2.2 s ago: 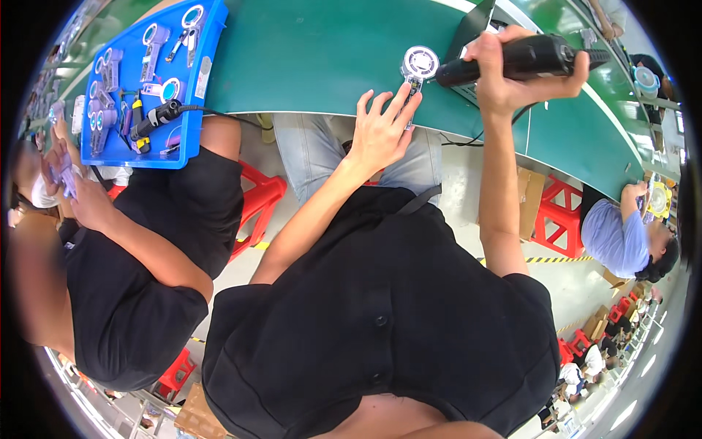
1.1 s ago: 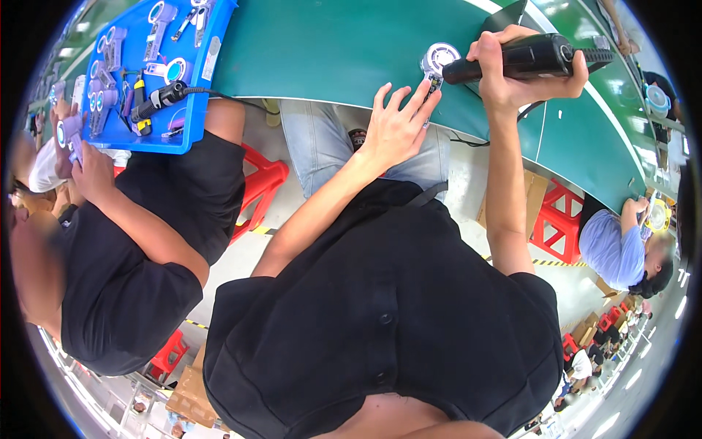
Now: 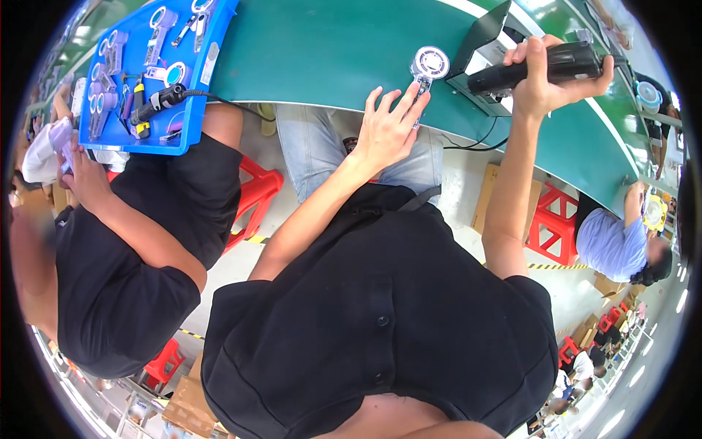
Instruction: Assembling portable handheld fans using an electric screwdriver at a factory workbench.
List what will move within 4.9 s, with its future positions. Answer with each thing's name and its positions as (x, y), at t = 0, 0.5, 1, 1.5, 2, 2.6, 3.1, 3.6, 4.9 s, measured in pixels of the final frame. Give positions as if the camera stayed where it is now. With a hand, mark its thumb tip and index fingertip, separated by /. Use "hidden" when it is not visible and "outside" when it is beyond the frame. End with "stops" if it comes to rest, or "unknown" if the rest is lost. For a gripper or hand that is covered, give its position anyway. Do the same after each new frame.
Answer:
black electric screwdriver: (535, 68) (504, 54) (504, 67) (562, 68) (569, 84) (545, 76) (515, 60) (475, 44) (576, 86)
lilac handheld fan: (426, 76) (425, 76) (425, 75) (425, 75) (426, 75) (427, 75) (424, 75) (422, 75) (420, 62)
right hand: (527, 38)/(600, 52) (469, 28)/(551, 37) (465, 40)/(546, 53) (546, 34)/(615, 54) (557, 48)/(625, 77) (532, 45)/(607, 63) unknown

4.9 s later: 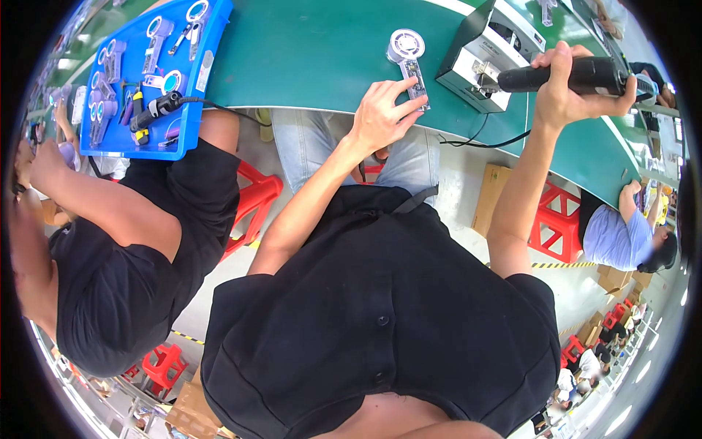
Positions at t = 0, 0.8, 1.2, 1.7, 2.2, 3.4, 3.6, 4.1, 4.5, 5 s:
black electric screwdriver: (564, 76) (528, 82) (509, 86) (503, 96) (559, 77) (551, 67) (544, 70) (495, 83) (485, 103) (520, 109)
lilac handheld fan: (409, 63) (409, 64) (410, 63) (408, 63) (409, 64) (409, 64) (407, 65) (408, 65) (409, 65) (415, 49)
left hand: (418, 114)/(424, 101) (419, 115)/(423, 105) (419, 113)/(423, 103) (419, 113)/(423, 103) (415, 113)/(423, 100) (415, 112)/(423, 94) (415, 112)/(421, 93) (415, 112)/(423, 94) (414, 113)/(422, 94) (413, 96)/(419, 78)
right hand: (552, 42)/(621, 69) (522, 55)/(593, 65) (494, 63)/(576, 75) (484, 72)/(559, 92) (548, 45)/(615, 71) (539, 38)/(606, 55) (539, 43)/(602, 54) (463, 62)/(548, 65) (442, 84)/(523, 95) (497, 88)/(578, 120)

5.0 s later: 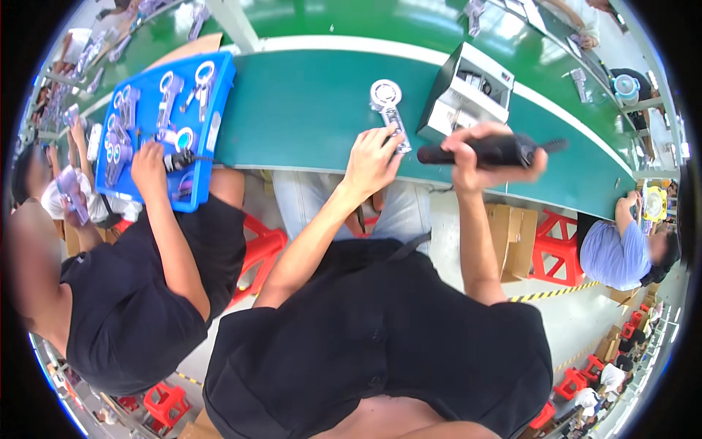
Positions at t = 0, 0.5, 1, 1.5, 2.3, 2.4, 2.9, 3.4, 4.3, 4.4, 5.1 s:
black electric screwdriver: (483, 153) (545, 183) (561, 198) (524, 109) (466, 111) (458, 110) (441, 114) (468, 116) (511, 109) (521, 108) (493, 103)
lilac handheld fan: (389, 111) outside outside outside hidden hidden hidden hidden hidden hidden hidden
lilac handheld fan: (474, 15) (474, 15) (444, 25) (384, 127) (394, 137) (394, 137) (394, 137) (393, 133) (402, 126) stops
left hand: (397, 151)/(400, 134) (433, 28)/(439, 5) (436, 36)/(443, 29) (384, 168)/(381, 140) (396, 181)/(397, 151) (396, 181)/(397, 152) (397, 182)/(396, 152) (399, 177)/(400, 147) (401, 170)/(402, 139) stops
right hand: (460, 138)/(540, 150) (546, 176)/(592, 208) (560, 179)/(613, 223) (501, 85)/(572, 91) (434, 92)/(515, 84) (424, 93)/(503, 83) (404, 100)/(475, 93) (452, 94)/(539, 97) (497, 80)/(577, 81) (503, 79)/(587, 87) (477, 78)/(568, 78)

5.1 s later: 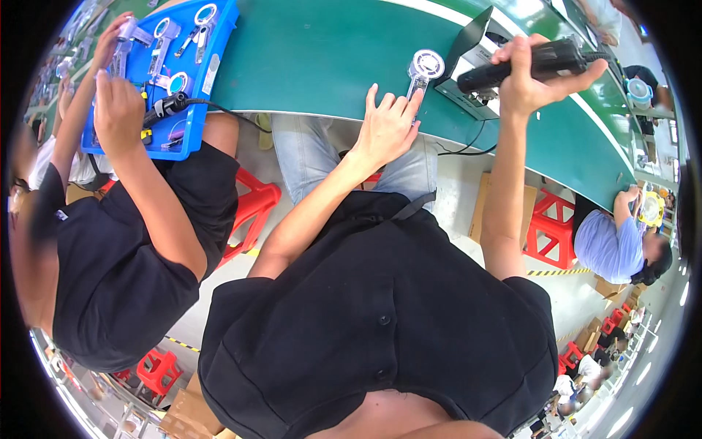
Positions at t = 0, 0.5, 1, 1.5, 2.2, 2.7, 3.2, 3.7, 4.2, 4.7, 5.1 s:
black electric screwdriver: (524, 66) (472, 42) (463, 44) (557, 66) (534, 76) (504, 89) (497, 104) (502, 108) (498, 111) (499, 106) (498, 102)
lilac handheld fan: (422, 78) (415, 76) (414, 74) (420, 74) (414, 70) (417, 70) (415, 71) (414, 71) stops
left hand: (415, 123)/(420, 91) (415, 124)/(420, 92) (416, 125)/(420, 92) (411, 125)/(417, 90) (419, 122)/(425, 108) (418, 121)/(425, 112) unknown
right hand: (511, 38)/(599, 60) (441, 23)/(534, 18) (420, 23)/(487, 13) (532, 36)/(603, 53) (530, 52)/(599, 61) (478, 69)/(564, 74) (474, 82)/(548, 99) (491, 98)/(548, 109) (483, 108)/(536, 98) (486, 100)/(552, 104) (488, 87)/(562, 98)

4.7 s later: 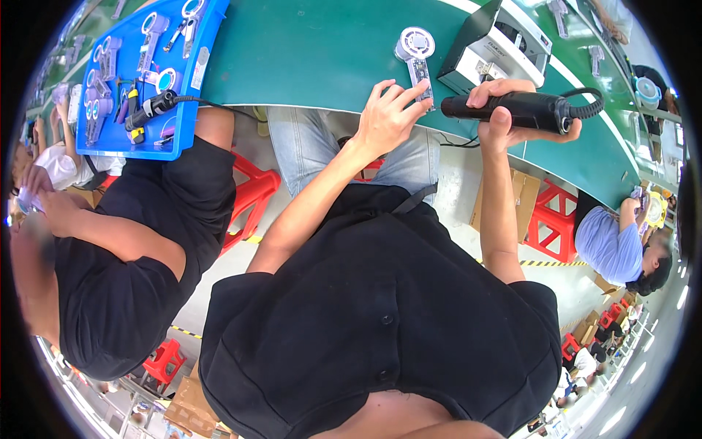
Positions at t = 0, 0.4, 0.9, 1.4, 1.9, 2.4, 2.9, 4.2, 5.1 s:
black electric screwdriver: (511, 110) (510, 104) (557, 75) (536, 81) (498, 91) (487, 117) (516, 119) (580, 182) (599, 154)
lilac handheld fan: (417, 63) (414, 62) (418, 65) (420, 66) (415, 66) (416, 64) (440, 52) outside hidden
lilac handheld fan: (558, 16) (558, 16) (558, 16) (558, 16) (558, 16) (558, 16) (558, 16) (568, 18) (412, 84)
lilac handheld fan: (597, 59) (597, 59) (597, 59) (597, 59) (597, 59) (597, 59) (597, 59) (588, 36) (493, 116)
left hand: (422, 113)/(427, 103) (419, 112)/(426, 102) (421, 115)/(431, 86) (423, 114)/(434, 89) (423, 113)/(432, 90) (420, 112)/(432, 90) (416, 99)/(426, 75) (569, 45)/(555, 34) (364, 93)/(346, 80)
right hand: (498, 102)/(568, 112) (501, 87)/(580, 107) (542, 42)/(618, 67) (526, 52)/(595, 60) (466, 70)/(554, 78) (439, 102)/(465, 89) (473, 95)/(552, 132) (577, 166)/(592, 211) (603, 134)/(629, 134)

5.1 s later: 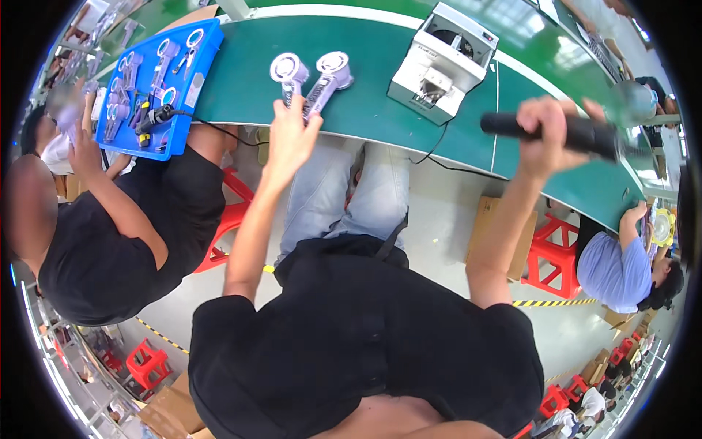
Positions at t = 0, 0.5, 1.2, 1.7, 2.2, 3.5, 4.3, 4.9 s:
black electric screwdriver: (551, 131) (474, 45) (411, 37) (382, 32) (378, 39) (473, 65) (432, 56) (359, 30)
lilac handheld fan: (290, 81) (287, 89) (308, 75) (314, 75) (318, 76) stops
lilac handheld fan: (327, 81) (311, 87) (335, 75) (342, 73) (346, 75) stops
left hand: (318, 114)/(304, 103) (345, 115)/(332, 88) (356, 120)/(362, 101) stops
right hand: (549, 103)/(584, 96) (453, 12)/(466, 31) (403, 10)/outside (366, 7)/outside (365, 26)/(377, 7) (471, 27)/(491, 23) (462, 20)/(446, 12) (341, 3)/outside

